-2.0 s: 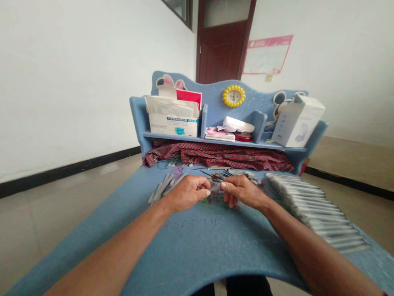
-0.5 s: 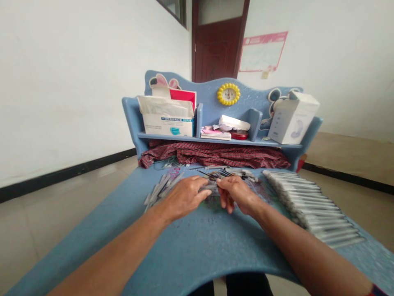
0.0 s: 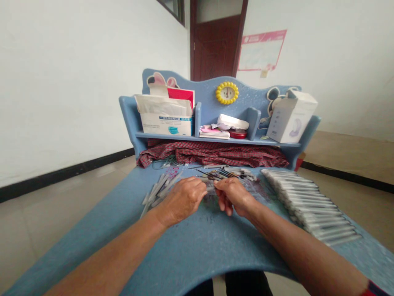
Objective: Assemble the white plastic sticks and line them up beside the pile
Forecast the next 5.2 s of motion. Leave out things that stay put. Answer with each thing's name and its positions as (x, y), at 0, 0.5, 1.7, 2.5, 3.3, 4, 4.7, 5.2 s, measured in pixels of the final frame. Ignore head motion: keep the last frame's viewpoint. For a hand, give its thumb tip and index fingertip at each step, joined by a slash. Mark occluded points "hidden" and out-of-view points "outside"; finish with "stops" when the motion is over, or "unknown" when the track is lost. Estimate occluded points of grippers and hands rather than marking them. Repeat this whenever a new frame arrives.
translucent white plastic stick: (210, 187) (212, 187) (210, 183) (202, 177) (192, 180) (191, 183) (197, 193) (196, 195)
left hand: (206, 192)/(202, 197) (207, 192)/(204, 193) (205, 191)/(203, 193) (199, 183)/(198, 188) (199, 178)/(195, 185) (197, 182)/(194, 188) (174, 174)/(171, 182) (161, 190)/(163, 195)
right hand: (214, 182)/(218, 195) (215, 180)/(218, 192) (216, 178)/(219, 190) (239, 166)/(238, 172) (242, 175)/(243, 178) (239, 170)/(236, 165) (216, 195)/(216, 199) (216, 197)/(215, 200)

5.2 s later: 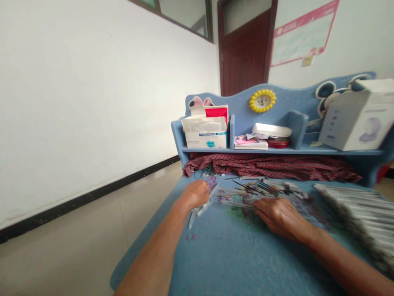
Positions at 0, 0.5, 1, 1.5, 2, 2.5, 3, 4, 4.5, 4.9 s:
translucent white plastic stick: (237, 206) (237, 205) (237, 204) (239, 203) (238, 200) (238, 199) (237, 199) (240, 198) (238, 194) (237, 192)
left hand: (206, 196)/(207, 201) (206, 202)/(208, 205) (212, 206)/(214, 206) (224, 205)/(222, 202) (224, 200)/(221, 197) (222, 198)/(220, 195) (223, 197)/(223, 196) (228, 192)/(224, 193) (232, 186)/(227, 190) (233, 181)/(227, 195)
right hand: (259, 210)/(257, 213) (258, 211)/(259, 214) (258, 210)/(260, 214) (260, 208)/(260, 212) (260, 207)/(262, 211) (260, 207)/(262, 211) (257, 209)/(257, 211) (257, 208)/(258, 214) (253, 204)/(255, 205) (254, 199)/(254, 198)

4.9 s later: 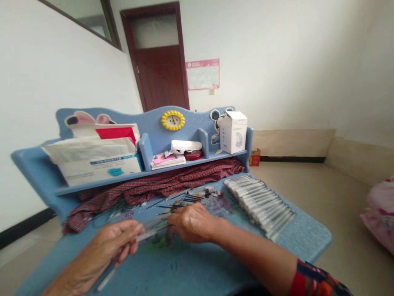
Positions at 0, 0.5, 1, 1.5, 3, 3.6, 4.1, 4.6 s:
translucent white plastic stick: (153, 233) (238, 202) (263, 201) (256, 202) hidden hidden hidden hidden
translucent white plastic stick: hidden hidden hidden hidden hidden (156, 222) (141, 244) hidden
left hand: (144, 223)/(140, 243) (153, 232)/(145, 247) (159, 234)/(151, 247) (159, 239)/(151, 249) (151, 245)/(145, 257) (154, 229)/(156, 244) (150, 230)/(149, 238) (137, 233)/(137, 239)
right hand: (173, 230)/(175, 228) (250, 196)/(249, 199) (272, 200)/(270, 202) (259, 201)/(257, 202) (194, 207)/(192, 203) (159, 219)/(156, 219) (181, 221)/(183, 221) (188, 222)/(184, 218)

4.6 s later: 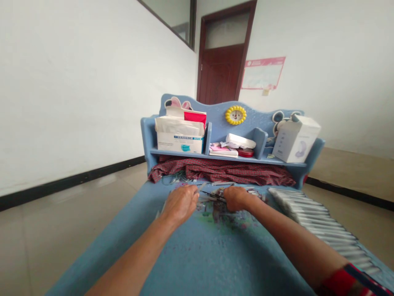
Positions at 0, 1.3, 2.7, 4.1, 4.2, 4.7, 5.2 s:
translucent white plastic stick: hidden hidden (211, 188) (218, 196) (217, 196) (217, 198) (217, 200)
left hand: (197, 195)/(195, 200) (200, 201)/(200, 205) (210, 196)/(213, 200) (213, 206)/(218, 211) (213, 206)/(218, 211) (212, 208)/(217, 213) (214, 209)/(218, 216)
right hand: (231, 206)/(226, 201) (242, 193)/(242, 196) (255, 195)/(251, 196) (228, 188)/(229, 185) (228, 189)/(229, 186) (227, 191)/(228, 189) (226, 193)/(227, 192)

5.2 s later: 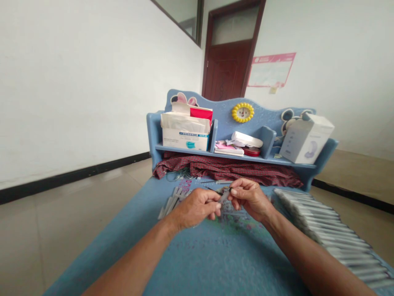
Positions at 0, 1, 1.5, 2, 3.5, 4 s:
translucent white plastic stick: (223, 198) (223, 204) (223, 205) (223, 206) (221, 198) (217, 207)
left hand: (219, 207)/(223, 214) (217, 214)/(216, 220) (216, 214)/(217, 220) (217, 215)/(216, 220) (190, 197)/(189, 203) (180, 222)/(185, 225)
right hand: (232, 192)/(233, 190) (230, 201)/(232, 206) (231, 196)/(237, 212) (229, 202)/(235, 211) (237, 201)/(241, 206) (233, 208)/(237, 213)

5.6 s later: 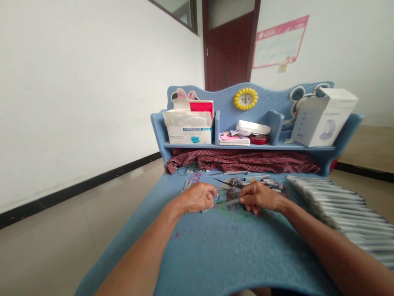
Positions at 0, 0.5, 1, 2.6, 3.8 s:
translucent white plastic stick: (227, 204) (223, 192) (223, 187) (293, 187) hidden
left hand: (212, 207)/(218, 201) (210, 187)/(206, 189) (208, 182)/(206, 185) (227, 188)/(219, 197) (228, 199)/(222, 204)
right hand: (239, 201)/(244, 206) (240, 193)/(246, 199) (240, 190)/(243, 196) (322, 188)/(313, 189) (273, 183)/(270, 184)

